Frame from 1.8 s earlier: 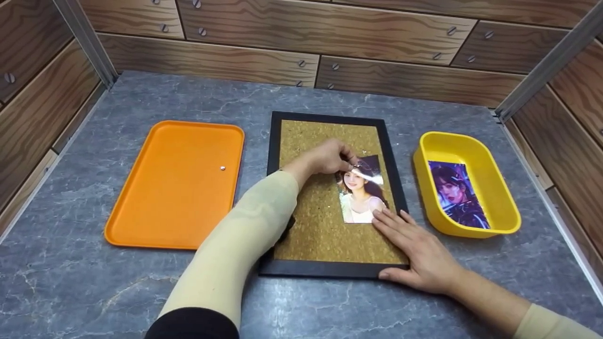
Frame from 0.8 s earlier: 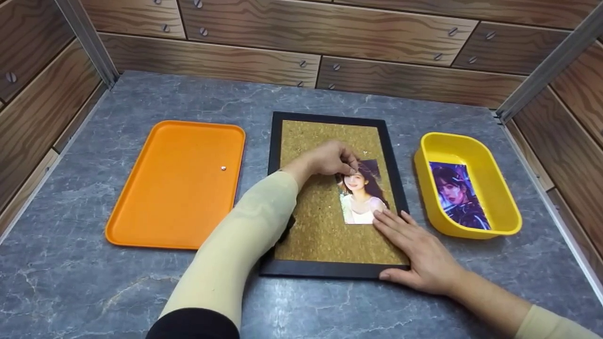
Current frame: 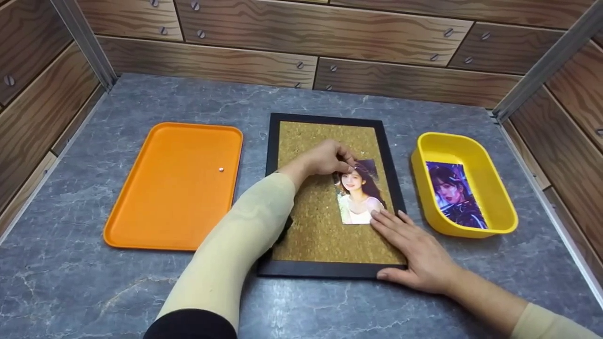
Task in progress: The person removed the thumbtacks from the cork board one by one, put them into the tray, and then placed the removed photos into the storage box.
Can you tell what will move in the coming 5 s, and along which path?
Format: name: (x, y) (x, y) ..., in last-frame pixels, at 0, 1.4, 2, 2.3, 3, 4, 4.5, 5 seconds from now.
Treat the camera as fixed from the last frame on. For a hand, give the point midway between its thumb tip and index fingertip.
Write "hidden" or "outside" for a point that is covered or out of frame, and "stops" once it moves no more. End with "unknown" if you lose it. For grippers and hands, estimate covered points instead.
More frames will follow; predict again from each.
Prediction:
silver thumbtack: (354, 168) (360, 152) (338, 137) (321, 131) (288, 124) (249, 117) (227, 120) (207, 130)
left hand: (359, 174) (363, 158) (343, 144) (329, 138) (298, 131) (258, 124) (238, 127) (220, 137)

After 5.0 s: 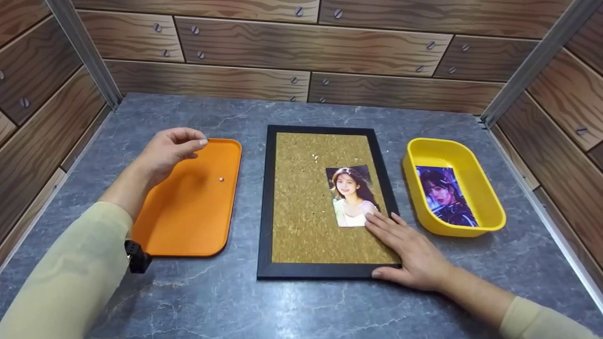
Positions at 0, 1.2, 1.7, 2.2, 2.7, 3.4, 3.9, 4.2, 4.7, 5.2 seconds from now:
silver thumbtack: (207, 141) (202, 169) (202, 179) (203, 183) (203, 185) stops
left hand: (219, 148) (214, 175) (215, 182) (215, 187) (215, 188) (216, 181) (219, 169) (234, 159) (271, 152) (304, 154)

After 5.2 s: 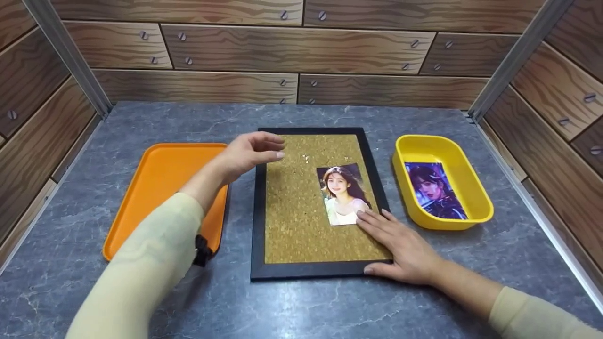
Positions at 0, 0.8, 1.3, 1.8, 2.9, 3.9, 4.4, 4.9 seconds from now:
left hand: (293, 155) (319, 163) (326, 171) (327, 173) (331, 169) (335, 179) (336, 187) (338, 194)

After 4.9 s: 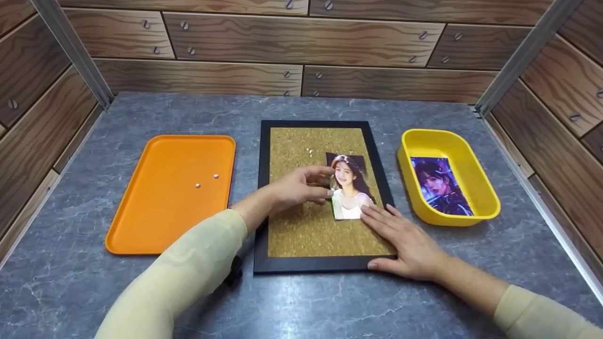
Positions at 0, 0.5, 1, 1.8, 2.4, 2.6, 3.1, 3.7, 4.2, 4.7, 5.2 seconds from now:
photo of a woman in a white top: (351, 186) (350, 185) (349, 187) (349, 187) (350, 185) (350, 184) (349, 180) (348, 179) (345, 175) (342, 174) (340, 170)

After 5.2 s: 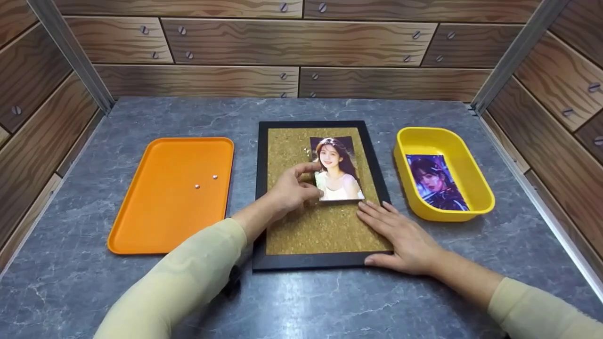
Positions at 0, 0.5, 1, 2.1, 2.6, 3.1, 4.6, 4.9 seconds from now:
photo of a woman in a white top: (336, 169) (333, 166) (332, 164) (344, 162) (358, 158) (370, 155) (407, 150) (414, 150)
left hand: (331, 186) (328, 183) (327, 182) (339, 179) (350, 175) (362, 171) (398, 161) (404, 160)
right hand: (368, 238) (368, 238) (369, 238) (416, 225) (452, 196) (470, 184) (475, 190) (474, 190)

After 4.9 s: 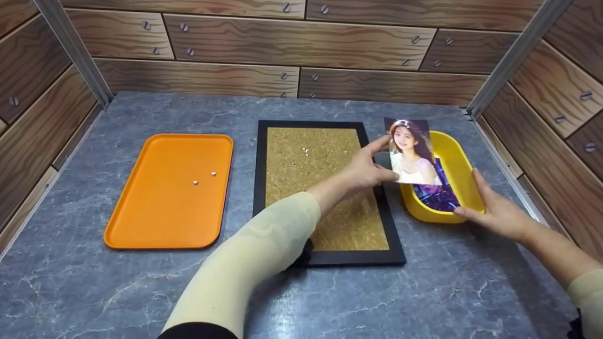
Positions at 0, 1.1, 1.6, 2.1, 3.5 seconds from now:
photo of a woman in a white top: (412, 152) (425, 158) (431, 164) (432, 166) (431, 180)
left hand: (401, 162) (416, 165) (422, 169) stops

